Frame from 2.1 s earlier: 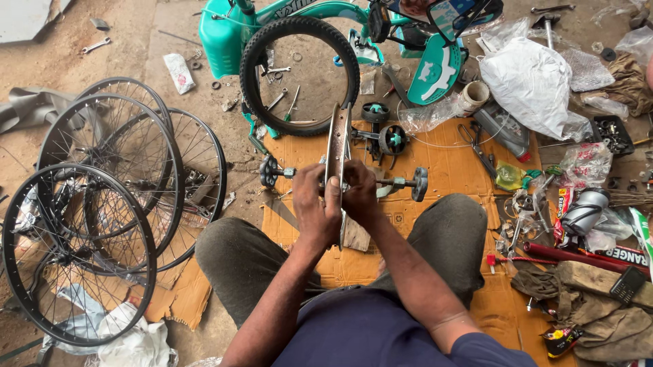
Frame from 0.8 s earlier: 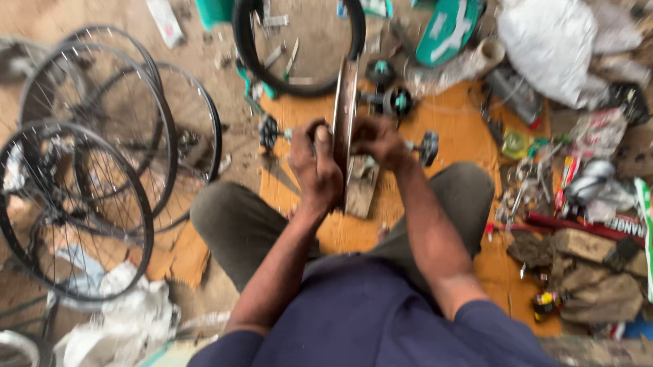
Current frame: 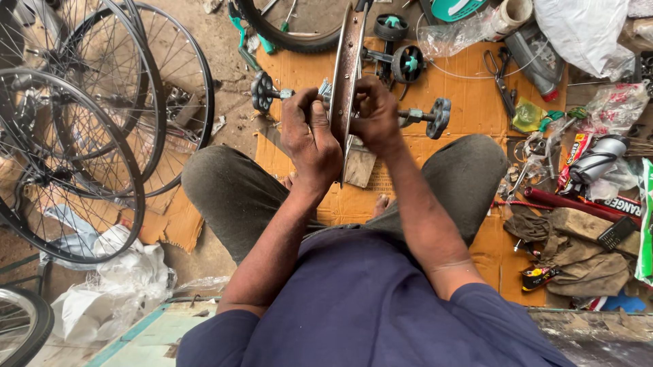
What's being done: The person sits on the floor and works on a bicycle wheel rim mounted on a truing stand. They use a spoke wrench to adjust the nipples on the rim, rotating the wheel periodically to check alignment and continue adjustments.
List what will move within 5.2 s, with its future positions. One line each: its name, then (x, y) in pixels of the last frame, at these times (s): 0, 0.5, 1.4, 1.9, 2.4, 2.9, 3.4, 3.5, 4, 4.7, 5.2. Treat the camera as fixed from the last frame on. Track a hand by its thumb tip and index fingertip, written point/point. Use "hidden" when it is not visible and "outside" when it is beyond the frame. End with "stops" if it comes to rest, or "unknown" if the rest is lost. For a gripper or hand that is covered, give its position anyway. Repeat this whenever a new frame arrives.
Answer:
left hand: (315, 102)/(316, 91) (316, 103)/(316, 94) (320, 90)/(316, 78) (321, 95)/(317, 79) (342, 113)/(336, 96) (337, 99)/(335, 97) (349, 90)/(360, 100) (340, 93)/(357, 105) (352, 87)/(357, 102) (344, 91)/(355, 102) (340, 92)/(327, 69)
right hand: (335, 116)/(347, 94) (333, 129)/(331, 109) (346, 125)/(346, 111) (331, 99)/(340, 90) (355, 115)/(359, 106) (343, 106)/(347, 98) (363, 94)/(362, 89) (367, 94)/(365, 91) (368, 90)/(363, 86) (363, 92)/(360, 90) (356, 80)/(362, 70)

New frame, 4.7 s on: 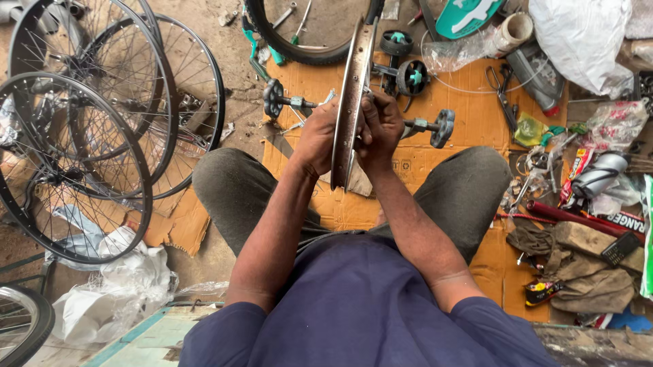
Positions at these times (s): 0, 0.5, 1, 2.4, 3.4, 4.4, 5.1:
left hand: (350, 99)/(361, 109) (347, 98)/(335, 77) (350, 97)/(351, 80) (348, 104)/(351, 88) (346, 102)/(350, 92) (345, 104)/(349, 94) (348, 97)/(354, 83)
right hand: (368, 101)/(366, 99) (362, 90)/(368, 80) (365, 96)/(361, 83) (362, 101)/(366, 77) (340, 90)/(353, 65) (365, 101)/(365, 93) (369, 96)/(372, 86)

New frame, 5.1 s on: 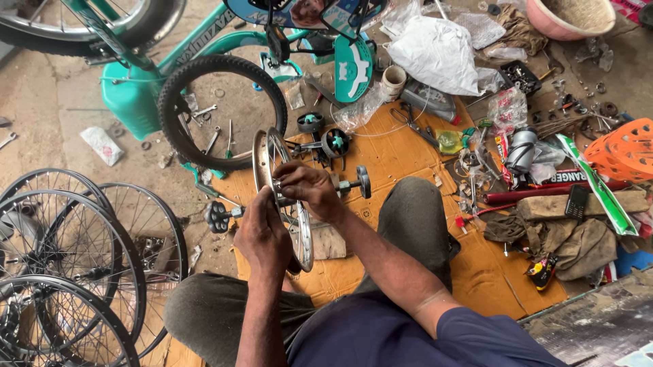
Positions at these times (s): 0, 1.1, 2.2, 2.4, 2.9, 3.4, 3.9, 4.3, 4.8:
left hand: (268, 200)/(268, 189) (264, 204)/(264, 193) (270, 203)/(270, 190) (267, 202)/(250, 187) (268, 209)/(265, 194) stops
right hand: (287, 192)/(285, 184) (276, 204)/(270, 174) (271, 187)/(275, 166) (283, 199)/(279, 173) (271, 205)/(270, 175) (264, 195)/(267, 172) (271, 202)/(274, 189) (257, 193)/(265, 176) (274, 204)/(278, 187)

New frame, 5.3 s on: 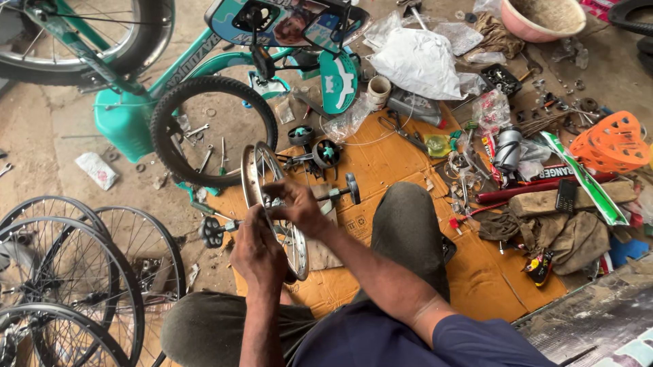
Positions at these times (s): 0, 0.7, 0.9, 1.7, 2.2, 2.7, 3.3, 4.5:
small silver spoked wheel rim: (274, 211) (276, 213) (276, 215) (277, 218) (273, 221) (272, 209) (272, 220) (275, 227)
small metal spoke wrench: (271, 202) (274, 204) (277, 203) (278, 211) (285, 210) (291, 209) (289, 216) hidden
left hand: (259, 218)/(261, 207) (264, 220)/(262, 208) (265, 220)/(263, 208) (269, 220)/(268, 210) (267, 221)/(263, 207) (271, 227)/(254, 212) (266, 222)/(251, 207) (265, 219)/(257, 207)
right hand: (268, 212)/(264, 192) (275, 211)/(268, 188) (264, 209)/(270, 194) (276, 211)/(266, 195) (280, 219)/(279, 208) (270, 212)/(276, 191) (275, 228)/(273, 203) (287, 236)/(287, 221)

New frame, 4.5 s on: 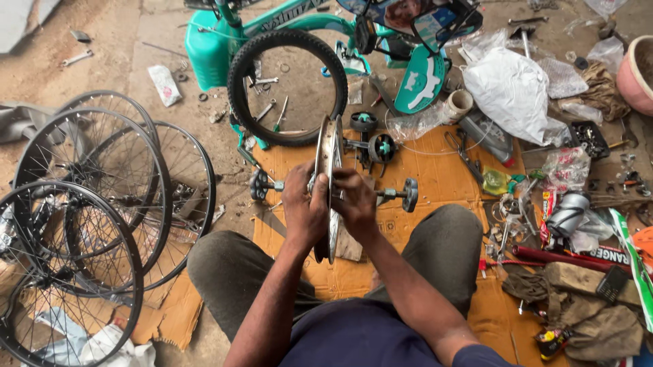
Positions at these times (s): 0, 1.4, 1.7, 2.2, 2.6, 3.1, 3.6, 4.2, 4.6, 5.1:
small silver spoked wheel rim: (328, 189) (328, 181) (330, 180) (331, 181) (333, 174) (334, 177) (334, 179) (334, 181) (336, 182) (335, 188)
small metal spoke wrench: hidden (338, 181) (340, 186) (349, 174) (350, 170) (346, 172) (346, 168) (344, 169) (348, 177) (339, 184)
left hand: (321, 177)/(318, 162) (325, 175)/(318, 161) (327, 178)/(321, 165) (319, 188)/(326, 184) (320, 192)/(337, 190) (332, 187)/(346, 198) (320, 192)/(340, 189) (325, 182)/(344, 184) (328, 183)/(330, 187) (325, 179)/(321, 167)
right hand: (330, 201)/(337, 188) (324, 187)/(328, 163) (336, 194)/(339, 181) (356, 180)/(361, 171) (353, 181)/(358, 171) (344, 182)/(349, 173) (344, 179)/(349, 168) (342, 178)/(346, 168) (339, 180)/(347, 173) (330, 187)/(331, 180)

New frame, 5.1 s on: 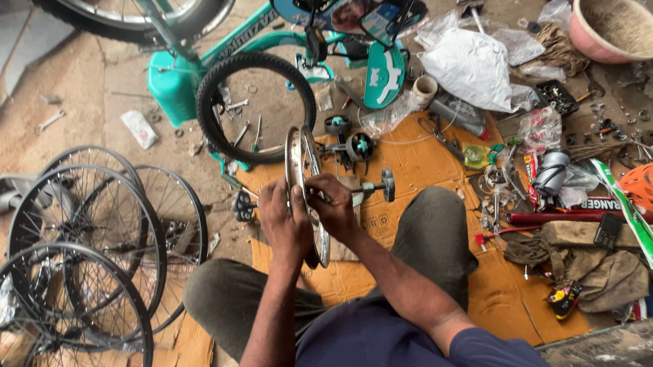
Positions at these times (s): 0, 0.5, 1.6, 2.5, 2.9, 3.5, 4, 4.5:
left hand: (295, 189)/(290, 178) (295, 190)/(292, 185) (296, 191)/(290, 185) (298, 196)/(288, 196) (300, 199)/(292, 193) (281, 199)/(281, 192) (295, 194)/(282, 191) (295, 198)/(286, 188)
right hand: (304, 196)/(303, 189) (301, 194)/(296, 188) (311, 201)/(305, 191) (301, 205)/(301, 185) (295, 206)/(305, 201) (293, 204)/(301, 195) (308, 211)/(307, 198) (292, 201)/(302, 194)

